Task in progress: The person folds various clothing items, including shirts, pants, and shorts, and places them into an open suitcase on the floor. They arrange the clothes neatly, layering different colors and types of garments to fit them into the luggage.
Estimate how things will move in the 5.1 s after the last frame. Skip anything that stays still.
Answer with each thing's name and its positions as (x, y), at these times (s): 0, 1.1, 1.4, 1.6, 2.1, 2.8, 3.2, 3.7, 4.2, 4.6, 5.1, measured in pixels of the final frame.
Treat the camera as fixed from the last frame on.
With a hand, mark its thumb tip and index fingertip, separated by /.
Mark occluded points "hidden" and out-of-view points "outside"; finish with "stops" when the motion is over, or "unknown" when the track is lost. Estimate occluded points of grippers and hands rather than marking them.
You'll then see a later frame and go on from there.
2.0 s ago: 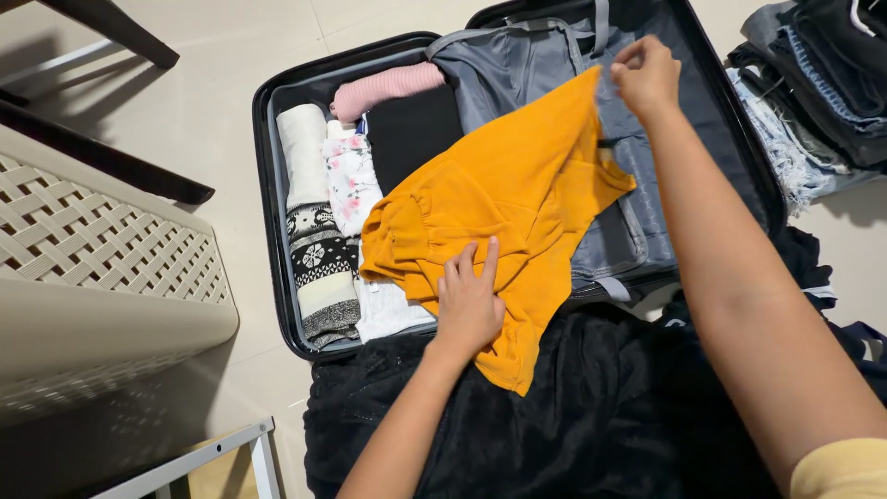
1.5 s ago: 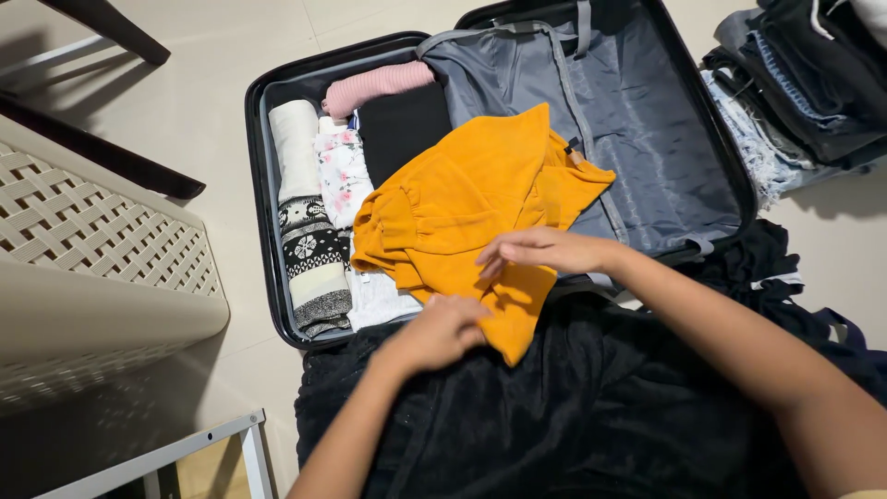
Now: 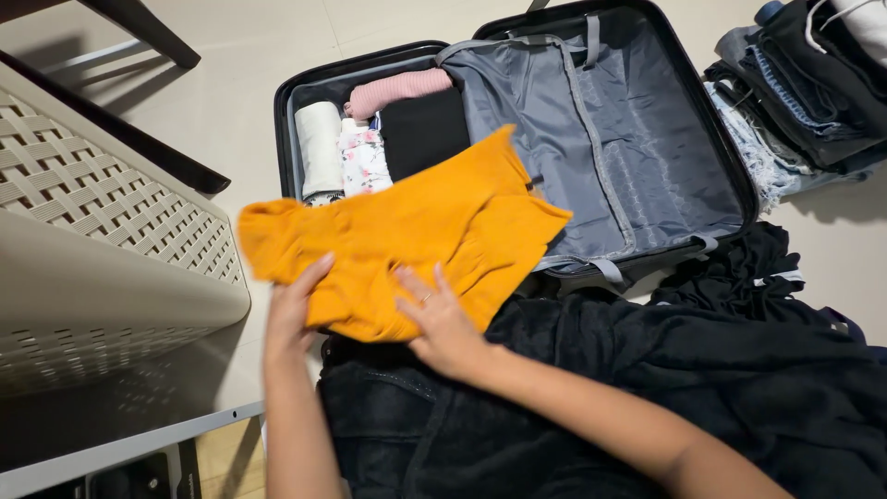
mustard yellow top: (409, 249) (447, 210) (405, 222) (399, 251) (411, 268) (368, 200) (425, 173) (417, 206) (416, 211) (410, 198) (417, 221)
gray suitcase divider flap: (543, 139) (543, 139) (543, 139) (543, 139) (543, 139) (543, 139) (543, 139) (543, 139) (543, 139) (543, 139) (516, 130)
left hand: (329, 261)/(319, 237) (423, 228)/(429, 215) (395, 232)/(379, 209) (387, 247)/(369, 208) (378, 268)/(392, 241) (314, 188)/(345, 173) (370, 192)/(396, 183) (402, 239)/(352, 215) (402, 244)/(357, 205) (469, 183)/(457, 147) (482, 191)/(482, 158)
right hand: (416, 340)/(398, 301) (505, 225)/(472, 224) (488, 235)/(506, 215) (453, 234)/(461, 197) (448, 209)/(428, 213) (429, 167)/(405, 185) (466, 175)/(464, 148) (462, 183)/(478, 151) (422, 177)/(458, 129) (486, 155)/(506, 146) (486, 158)/(497, 165)

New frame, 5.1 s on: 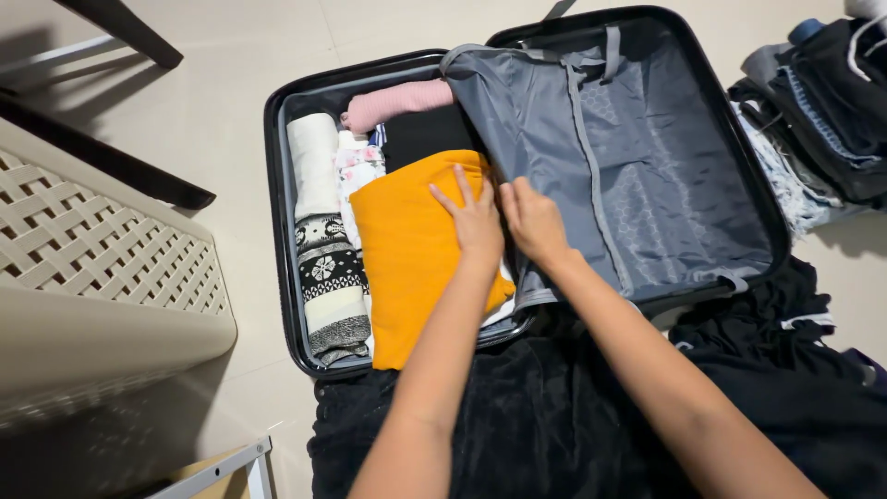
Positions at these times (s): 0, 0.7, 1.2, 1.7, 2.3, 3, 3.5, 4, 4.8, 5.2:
mustard yellow top: (420, 249) (420, 241) (422, 234) (422, 232) (438, 253) (437, 254) (414, 239) stops
gray suitcase divider flap: (538, 159) (555, 175) stops
left hand: (494, 222)/(494, 185) (426, 344)/(441, 268) (421, 344)/(442, 303) (409, 346)/(447, 306) (429, 230)/(430, 193) (433, 198)/(419, 171) (530, 249)/(532, 211) (724, 277)/(725, 262) (754, 279)/(757, 249) (811, 254)/(818, 223)
right hand: (504, 191)/(515, 199) (469, 320)/(447, 229) (478, 321)/(449, 222) (473, 319)/(448, 223) (435, 192)/(435, 164) (433, 209)/(461, 156) (555, 259)/(568, 251) (726, 275)/(742, 275) outside outside

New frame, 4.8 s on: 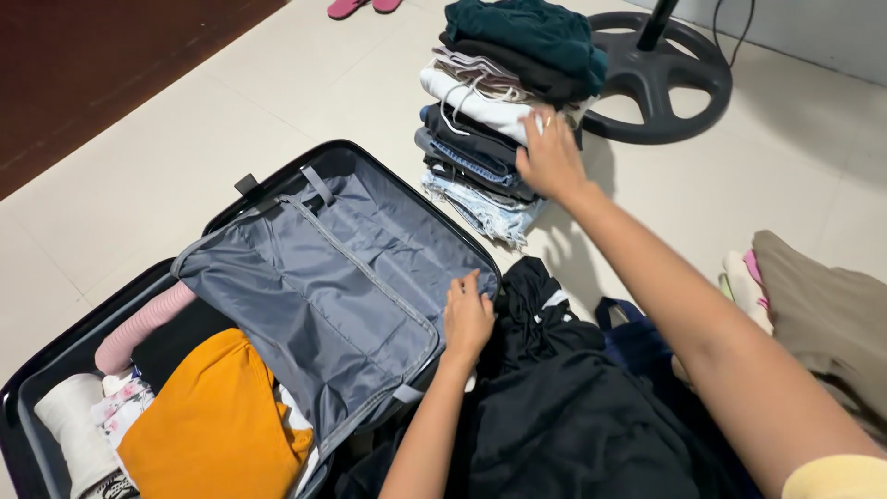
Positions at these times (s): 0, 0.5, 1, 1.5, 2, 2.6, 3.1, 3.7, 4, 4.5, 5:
dark teal shorts: (529, 30) (529, 30) (514, 27) outside (455, 99) (359, 272) (365, 289) (346, 258) (334, 364) (143, 461) (180, 497)
black shorts: (513, 67) (513, 67) (469, 37) outside (394, 141) (289, 305) (292, 288) (371, 293) stops
light gray folded shorts: (471, 67) (471, 67) (457, 70) (519, 23) (431, 166) (333, 325) (320, 343) (381, 338) stops
left hand: (485, 295)/(475, 272) (493, 264)/(485, 239) (487, 241)/(481, 215) (471, 246)/(465, 222) (479, 260)/(484, 243) (313, 321)/(342, 292) (317, 332)/(329, 324) (340, 327)/(318, 318) (290, 367)/(319, 331) (167, 458)/(135, 394) outside/(247, 457)
right hand: (522, 152)/(524, 119) (515, 73)/(542, 4) (498, 90)/(519, 28) outside unknown

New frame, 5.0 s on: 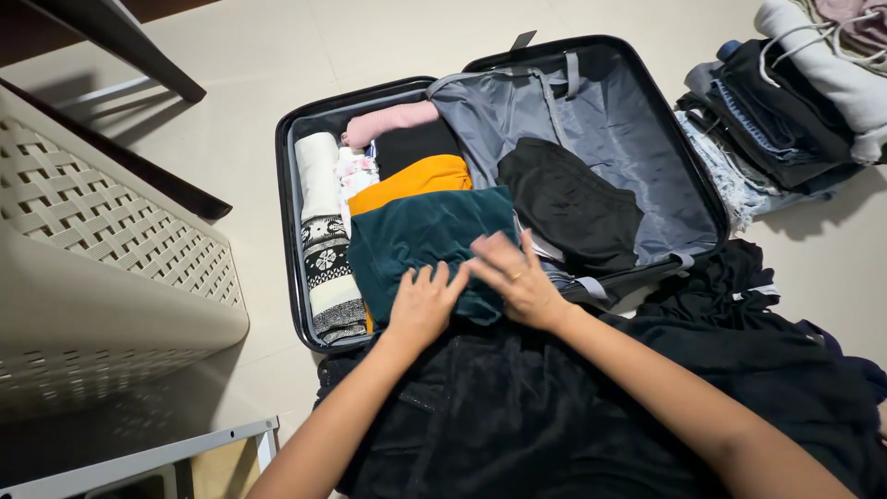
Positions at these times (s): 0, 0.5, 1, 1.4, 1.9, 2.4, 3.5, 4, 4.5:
dark teal shorts: (432, 247) (428, 221) (422, 218) (430, 215) (423, 210) (390, 192) (391, 226) (438, 202) (459, 204)
left hand: (448, 297)/(461, 255) (398, 246)/(387, 217) (378, 205)/(372, 216) (375, 211)/(371, 217) (367, 201)/(362, 206) (384, 152)/(312, 151) (381, 219)/(393, 216) (431, 200)/(428, 195) (466, 202)/(407, 158)
right hand: (505, 287)/(480, 259) (469, 233)/(479, 212) (450, 188)/(465, 167) (436, 250)/(411, 207) (423, 226)/(406, 196) (386, 171)/(407, 157) (413, 249)/(413, 233) (525, 229)/(552, 187) (593, 205)/(640, 225)

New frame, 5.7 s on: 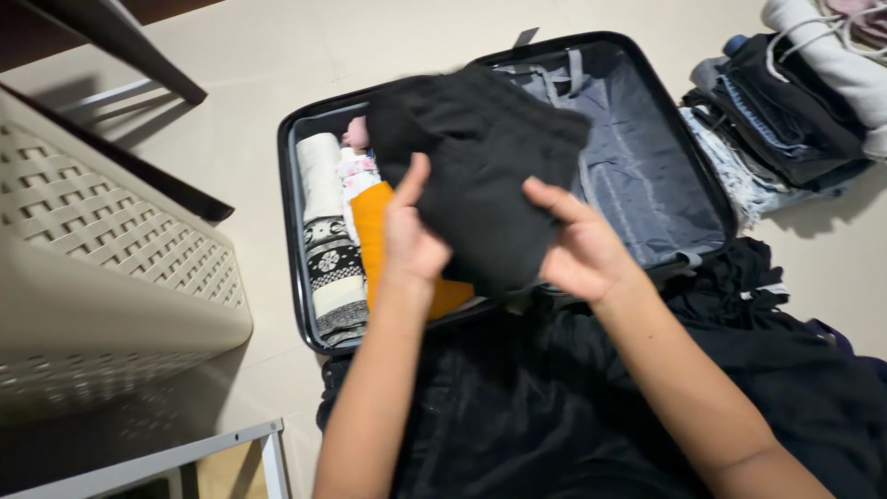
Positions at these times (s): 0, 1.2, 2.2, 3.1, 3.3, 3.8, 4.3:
black shorts: (478, 173) (324, 245) (275, 267) (301, 256) (297, 255) (311, 249) (290, 243)
left hand: (415, 154)/(457, 145) (352, 250)/(321, 226) (317, 285)/(316, 254) (311, 266)/(300, 262) (312, 260)/(308, 262) (383, 290)/(358, 252) (325, 215)/(342, 213)
right hand: (538, 188)/(497, 191) (394, 211)/(379, 213) (416, 272)/(360, 263) (346, 220)/(369, 206) (343, 241)/(367, 222) (378, 238)/(397, 223) (348, 208)/(349, 199)

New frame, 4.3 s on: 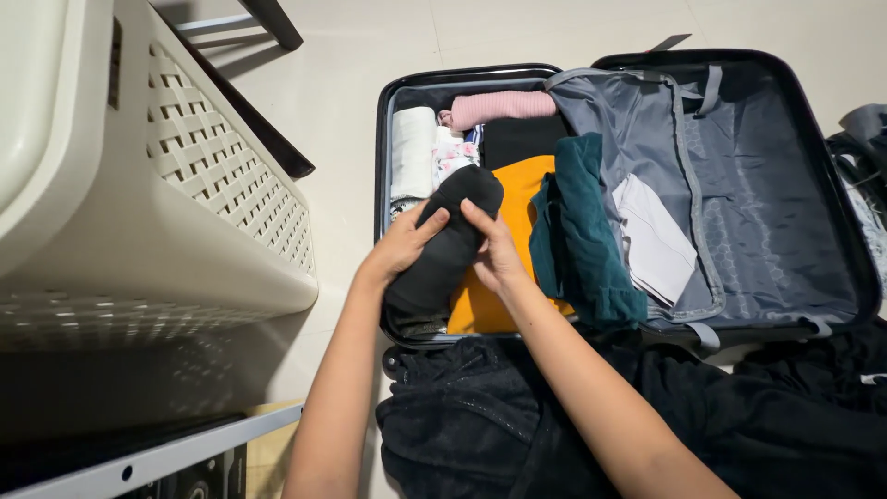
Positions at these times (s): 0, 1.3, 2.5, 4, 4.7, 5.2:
black shorts: (443, 249) (465, 28) (452, 93) (445, 97) (457, 85) (457, 85)
rolled pink ribbed garment: (500, 107) (501, 100) (520, 97) stops
left hand: (443, 211)/(452, 209) (453, 78)/(434, 21) (429, 114)/(446, 77) (410, 117)/(413, 109) (561, 193)/(531, 199) (604, 219)/(546, 206)
right hand: (470, 209)/(465, 196) (483, 100)/(487, 84) (475, 112)/(468, 80) (465, 109)/(477, 79) (607, 182)/(614, 166) (612, 225)/(610, 201)

